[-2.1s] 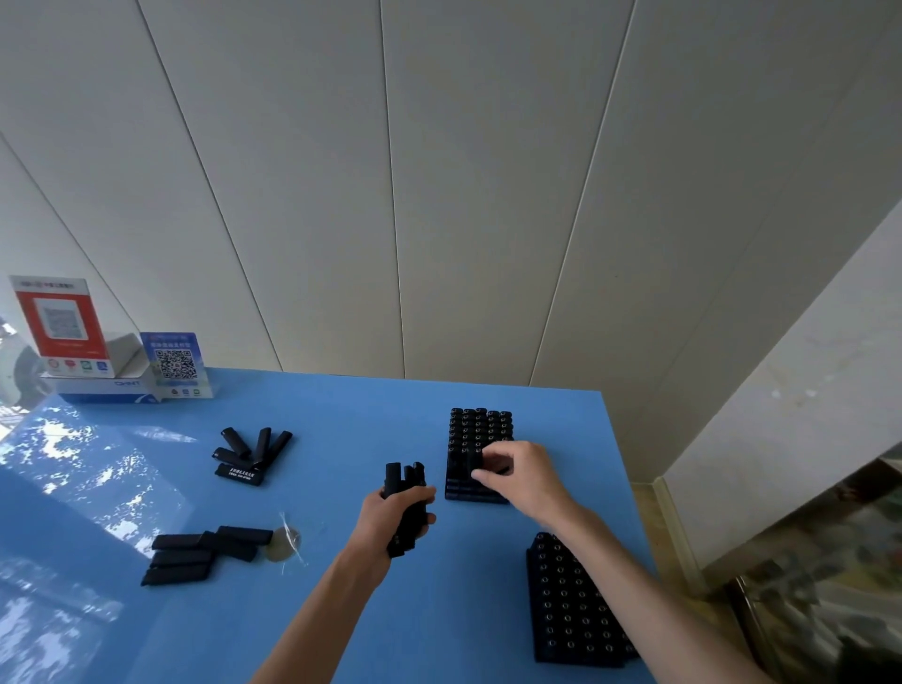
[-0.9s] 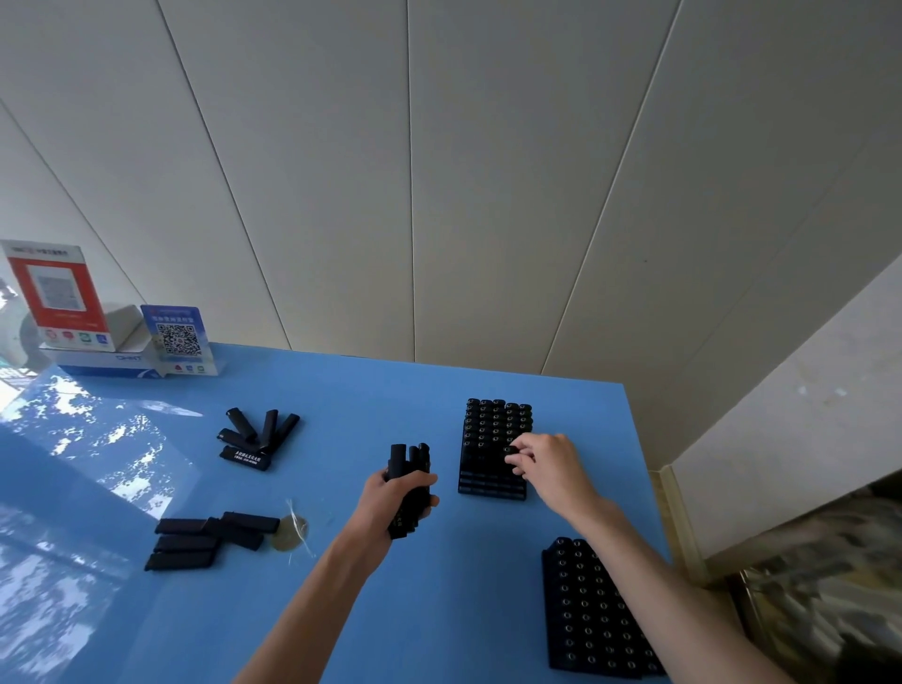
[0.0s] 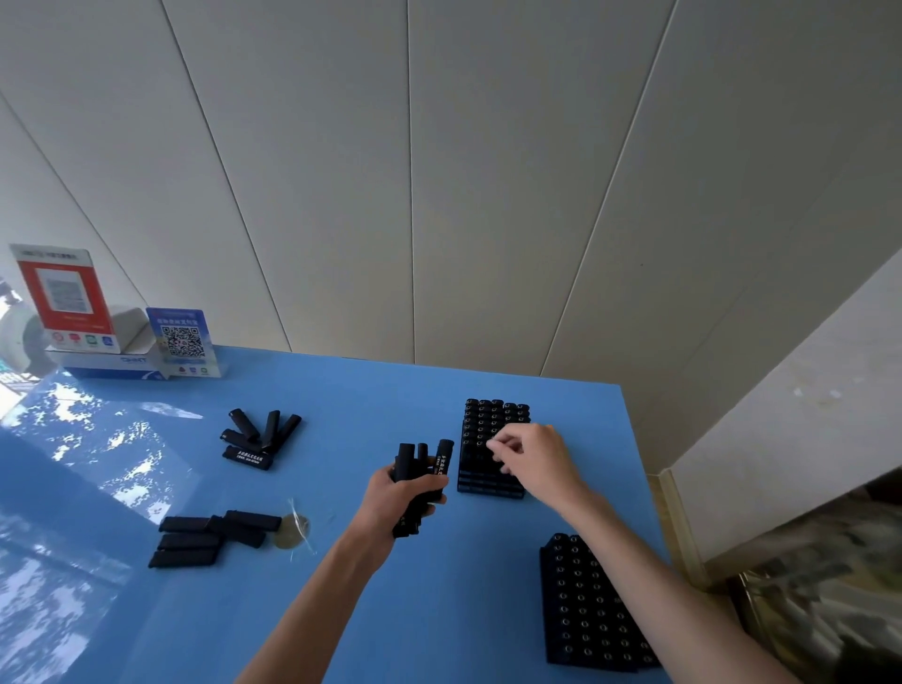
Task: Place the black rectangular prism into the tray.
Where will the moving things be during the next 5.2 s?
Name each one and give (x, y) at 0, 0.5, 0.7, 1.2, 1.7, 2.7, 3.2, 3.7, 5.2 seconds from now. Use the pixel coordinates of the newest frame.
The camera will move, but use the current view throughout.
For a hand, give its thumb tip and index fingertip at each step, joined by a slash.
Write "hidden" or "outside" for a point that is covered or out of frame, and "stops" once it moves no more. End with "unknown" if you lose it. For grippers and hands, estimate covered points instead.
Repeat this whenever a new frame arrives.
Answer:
bunch of black rectangular prisms: (411, 487) (431, 496) (424, 496) (413, 488) (414, 482) (437, 497) (433, 496) (410, 495) (422, 492)
black rectangular prism: (443, 458) (482, 472) (490, 459) (514, 448) (512, 453) hidden hidden hidden hidden
black rectangular prism: hidden hidden hidden hidden hidden (488, 474) (492, 482) (525, 450) hidden
left hand: (448, 480)/(439, 476) (473, 485)/(457, 477) (461, 477)/(449, 484) (441, 475)/(434, 481) (440, 465)/(434, 474) (480, 492)/(466, 488) (472, 475)/(468, 479) (453, 468)/(432, 481) (453, 470)/(449, 467)
right hand: (492, 444)/(494, 454) (483, 459)/(484, 455) (510, 450)/(508, 441) (518, 453)/(516, 440) (512, 456)/(514, 446) (473, 491)/(468, 462) (507, 500)/(497, 489) (525, 451)/(526, 453) (500, 451)/(496, 445)

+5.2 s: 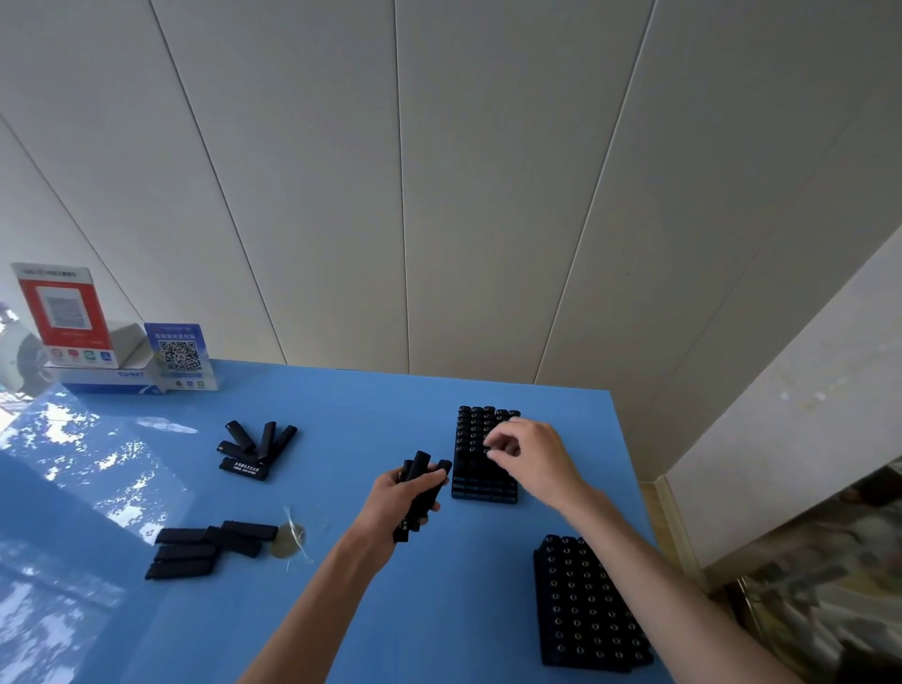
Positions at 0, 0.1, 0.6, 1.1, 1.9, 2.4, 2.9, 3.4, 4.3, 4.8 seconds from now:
bunch of black rectangular prisms: (416, 496) (416, 496) (409, 504) (390, 503) (387, 499) (386, 499) (387, 499) (394, 499) (424, 511) (404, 508)
black rectangular prism: (438, 475) (442, 478) (455, 491) (472, 468) (470, 458) (467, 468) (465, 468) (471, 468) hidden hidden
left hand: (445, 474)/(441, 472) (442, 478)/(442, 473) (445, 486)/(435, 483) (424, 479)/(414, 484) (417, 480)/(409, 479) (416, 482)/(408, 479) (416, 483)/(408, 479) (419, 486)/(417, 479) (460, 483)/(457, 495) (420, 484)/(423, 493)
right hand: (492, 455)/(487, 449) (478, 462)/(469, 452) (453, 508)/(446, 485) (472, 488)/(480, 478) (468, 466)/(484, 472) (468, 469)/(474, 459) (466, 466)/(484, 474) (478, 462)/(490, 479) (453, 499)/(441, 476) (474, 484)/(482, 476)

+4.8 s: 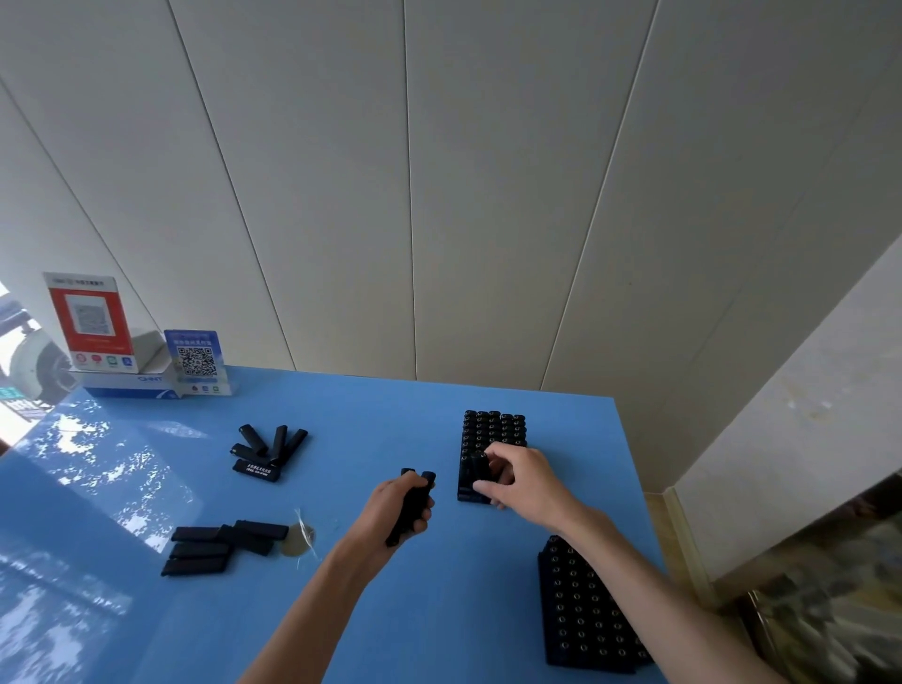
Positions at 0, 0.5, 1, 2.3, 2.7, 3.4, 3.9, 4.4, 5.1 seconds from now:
bunch of black rectangular prisms: (411, 506) (411, 499) (410, 493) (417, 469) (415, 478) (422, 482) (426, 477) (429, 472) (437, 465)
black rectangular prism: hidden hidden hidden (457, 473) (485, 476) (507, 464) (509, 461) (498, 468) hidden
left hand: (427, 483)/(430, 492) (427, 471)/(430, 478) (422, 474)/(424, 476) (458, 475)/(440, 469) (451, 476)/(439, 482) (443, 474)/(438, 481) (438, 471)/(441, 473) (438, 470)/(444, 472) (453, 472)/(455, 471)
right hand: (479, 484)/(487, 476) (480, 467)/(486, 459) (490, 458)/(493, 456) (464, 482)/(461, 472) (483, 494)/(488, 478) (509, 478)/(514, 466) (512, 462)/(507, 457) (496, 471)/(497, 460) (483, 452)/(480, 455)

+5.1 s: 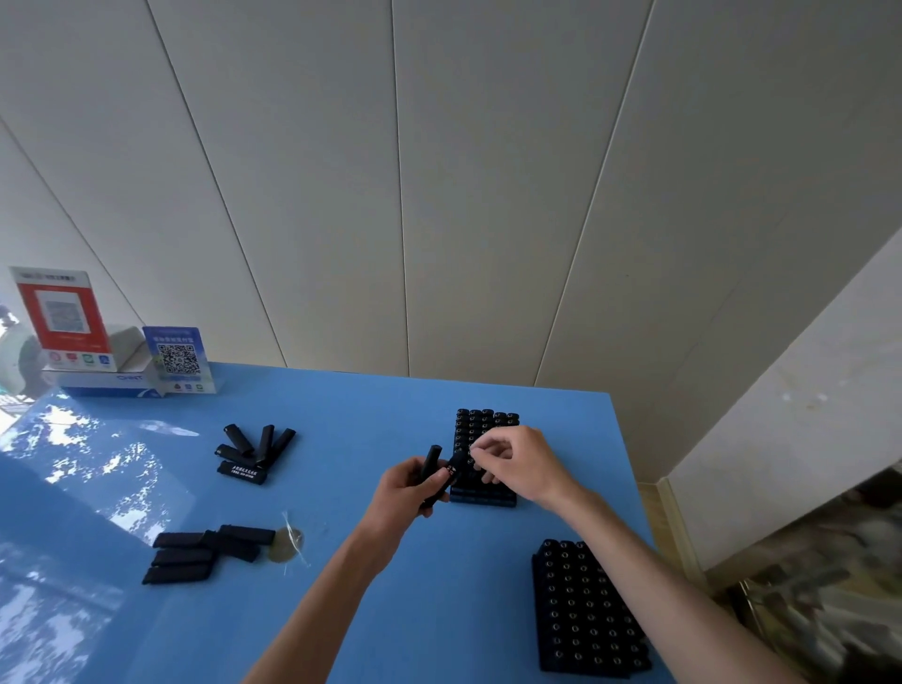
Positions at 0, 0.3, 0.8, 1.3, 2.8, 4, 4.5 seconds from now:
black rectangular prism: (448, 474) (465, 478) (511, 464) (506, 467) hidden hidden hidden
black rectangular prism: hidden hidden (420, 465) (424, 459) (459, 482) (521, 467) (510, 460)
left hand: (444, 475)/(447, 474) (455, 481)/(456, 480) (426, 469)/(434, 474) (425, 464)/(430, 466) (463, 489)/(459, 491) (426, 476)/(422, 458) (423, 468)/(421, 451)
right hand: (476, 454)/(473, 458) (475, 467)/(477, 465) (518, 462)/(517, 455) (502, 467)/(502, 456) (457, 483)/(472, 477) (519, 473)/(510, 466) (505, 454)/(499, 449)

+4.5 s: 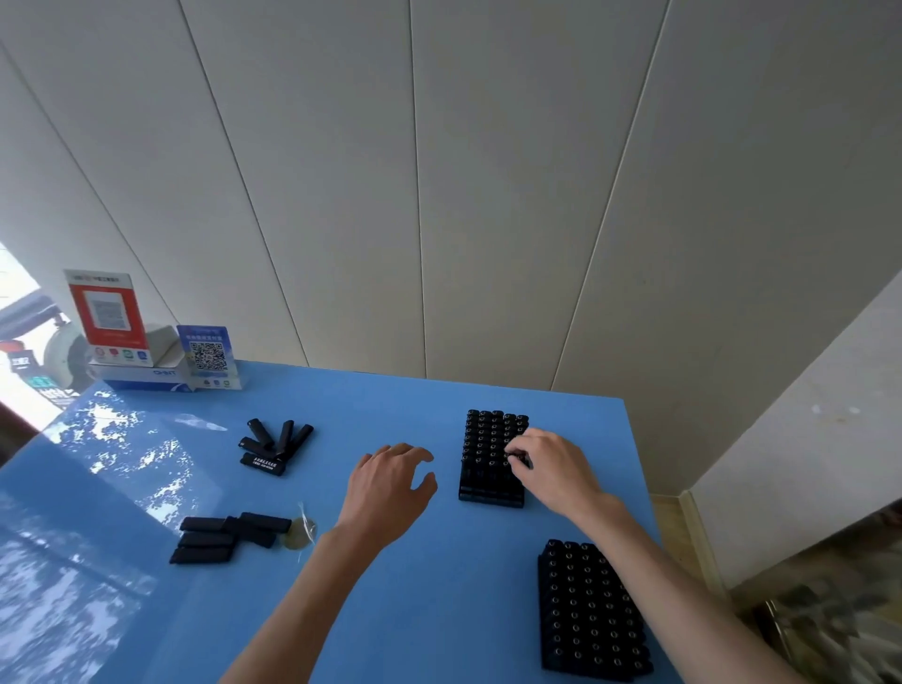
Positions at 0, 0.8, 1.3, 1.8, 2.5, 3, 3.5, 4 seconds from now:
bunch of black rectangular prisms: (204, 540) (204, 540) (204, 540) (204, 540) (205, 523) (212, 463) (255, 461) (228, 474)
pair of black rectangular prisms: (259, 529) (259, 529) (259, 529) (259, 529) (259, 529) (253, 521) (273, 520) (277, 492)
left hand: (430, 464)/(429, 448) (238, 573)/(239, 539) outside/(32, 670) (125, 630)/(149, 563) (206, 533)/(202, 512) (219, 466)/(211, 454) (255, 472)/(273, 437) (218, 486)/(211, 469)
right hand: (511, 453)/(506, 449) (326, 523)/(326, 508) (148, 654)/(159, 632) (207, 593)/(214, 575) (256, 517)/(263, 505) (234, 529)/(266, 497) (263, 528)/(280, 514) (262, 499)/(278, 498)

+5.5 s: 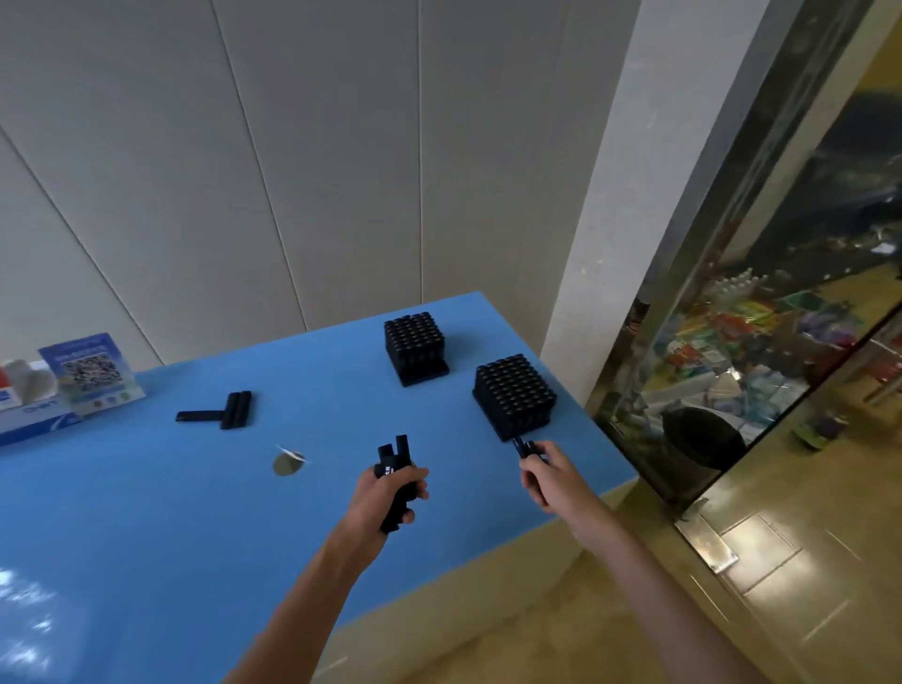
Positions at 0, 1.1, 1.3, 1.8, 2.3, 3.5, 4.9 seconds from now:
bunch of black rectangular prisms: (395, 481) (411, 395) (402, 386) (368, 385) (354, 390) (355, 391) (385, 366)
pair of black rectangular prisms: (527, 450) (438, 369) (429, 362) hidden hidden hidden hidden
black rectangular prism: hidden hidden hidden (429, 339) (411, 358) (409, 358) hidden
black rectangular prism: hidden hidden hidden (385, 379) (371, 384) (374, 384) (414, 367)
left hand: (426, 475)/(417, 478) (430, 369)/(427, 384) (417, 364)/(421, 377) (381, 369)/(380, 374) (368, 375)/(367, 380) (372, 376)/(370, 380) (413, 359)/(401, 368)
right hand: (522, 463)/(523, 468) (432, 371)/(426, 372) (425, 359)/(414, 364) (426, 349)/(427, 342) (417, 356)/(414, 352) (413, 356)/(406, 350) (406, 352)/(414, 351)

